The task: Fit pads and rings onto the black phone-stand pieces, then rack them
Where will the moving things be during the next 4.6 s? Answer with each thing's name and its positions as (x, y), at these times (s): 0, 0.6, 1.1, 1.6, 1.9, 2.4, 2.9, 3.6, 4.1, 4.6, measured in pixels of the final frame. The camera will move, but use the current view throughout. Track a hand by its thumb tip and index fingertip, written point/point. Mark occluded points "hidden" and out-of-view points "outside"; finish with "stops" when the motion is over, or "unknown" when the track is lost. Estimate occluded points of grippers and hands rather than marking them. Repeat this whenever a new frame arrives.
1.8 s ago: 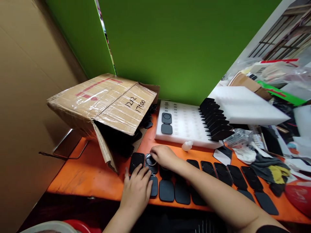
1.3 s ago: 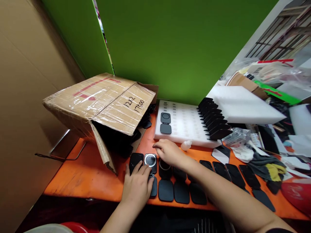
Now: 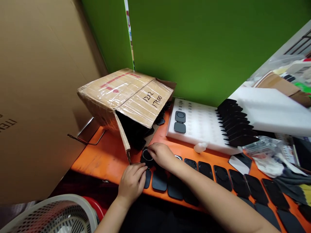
silver metal ring: hidden hidden hidden (191, 107) (200, 135) (191, 167) stops
silver metal ring: hidden hidden hidden hidden hidden hidden hidden hidden (213, 161) (204, 168)
left hand: (143, 172)/(148, 168) (148, 175)/(149, 162) (144, 179)/(145, 167) (142, 178)/(143, 167) (160, 182)/(165, 177) (198, 194)/(195, 177) (191, 178)/(196, 171) (187, 163)/(192, 159) (205, 187)/(210, 182) (213, 194)/(212, 180)
right hand: (149, 151)/(147, 154) (154, 152)/(152, 152) (197, 111)/(194, 112) (194, 104)/(192, 105) (201, 128)/(198, 130) (193, 159)/(190, 161) (210, 122)/(204, 122) (191, 108)/(189, 107) (220, 155)/(214, 157) (211, 164)/(207, 164)

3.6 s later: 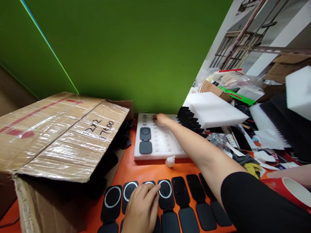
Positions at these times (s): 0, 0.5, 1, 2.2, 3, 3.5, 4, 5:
silver metal ring: hidden (182, 177) (178, 185) stops
silver metal ring: hidden hidden hidden hidden hidden (195, 172) (195, 183) (195, 183)
left hand: (155, 195)/(160, 187) (180, 215)/(184, 204) (190, 219)/(186, 198) (161, 193)/(167, 185) (159, 179)/(162, 172) (200, 220)/(204, 208) (210, 221)/(203, 200) (212, 214)/(208, 196)
right hand: (155, 120)/(154, 120) (186, 169)/(182, 172) (182, 179)/(180, 179) unknown

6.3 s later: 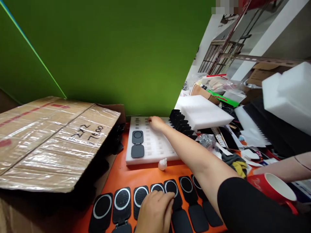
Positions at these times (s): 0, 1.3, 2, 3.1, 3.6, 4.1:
silver metal ring: hidden (146, 122) (215, 180) stops
left hand: (168, 200)/(175, 197) (158, 203)/(165, 197) (234, 230)/(227, 206) (233, 218)/(223, 196) (231, 225)/(228, 210) (228, 223)/(223, 202)
right hand: (150, 123)/(147, 122) (148, 120)/(148, 121) (217, 173)/(219, 180) (225, 169)/(220, 170) (221, 169)/(216, 169) (223, 173)/(217, 169)

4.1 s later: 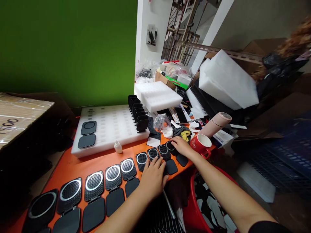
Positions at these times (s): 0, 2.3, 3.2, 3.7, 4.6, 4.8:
black adhesive pad: (155, 136) (162, 139) (125, 208) (128, 179) (132, 169) (126, 170)
white pad backing sheet: (153, 141) (152, 143) (129, 220) (135, 211) (144, 200) (143, 199)
right hand: (172, 142)/(168, 141) (164, 141)/(160, 139) (129, 203)/(123, 207) (133, 173)/(138, 180) (136, 169)/(140, 168) (131, 168)/(133, 167)

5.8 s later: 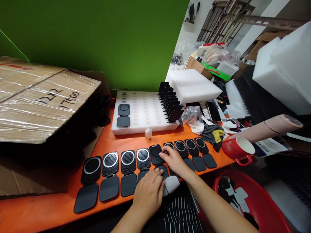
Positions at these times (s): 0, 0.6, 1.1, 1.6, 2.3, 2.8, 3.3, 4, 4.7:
white pad backing sheet: (171, 184) (171, 184) (171, 184) (222, 203) hidden hidden hidden hidden hidden
white pad backing sheet: hidden hidden hidden hidden hidden hidden (189, 121) (160, 180) (175, 212)
black adhesive pad: hidden hidden hidden hidden hidden hidden hidden (159, 178) (183, 204)
black adhesive pad: hidden hidden hidden hidden hidden hidden hidden (167, 194) (159, 222)
left hand: (161, 183)/(165, 179) (160, 182)/(165, 179) (161, 181)/(165, 180) (170, 175)/(170, 166) (161, 188)/(164, 182) unknown
right hand: (161, 154)/(161, 153) (160, 154)/(160, 154) (161, 143)/(162, 145) (220, 193)/(217, 194) (182, 119)/(179, 117) unknown

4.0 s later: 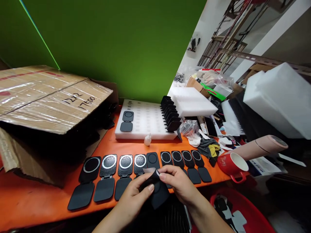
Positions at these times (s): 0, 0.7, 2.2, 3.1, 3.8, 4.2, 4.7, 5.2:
white pad backing sheet: (155, 182) (166, 213) (155, 202) (159, 195) (156, 195) (138, 199) (114, 206) (129, 216)
black adhesive pad: (154, 179) (174, 205) (141, 164) (140, 164) (139, 165) (139, 165) (139, 165) hidden
black adhesive pad: (160, 196) (150, 221) hidden hidden (146, 202) (138, 214) (125, 198) (124, 165)
left hand: (156, 185)/(159, 176) (153, 219)/(154, 218) (145, 204)/(150, 202) (145, 204)/(151, 200) (143, 196)/(145, 200) (138, 197)/(140, 207) (108, 193)/(110, 210) (124, 204)/(125, 206)
right hand: (158, 176)/(155, 176) (166, 182)/(165, 184) (144, 163)/(146, 165) (143, 163)/(145, 166) (147, 156)/(147, 159) (140, 200)/(132, 199) (138, 184)/(138, 189) (128, 165)/(130, 159)

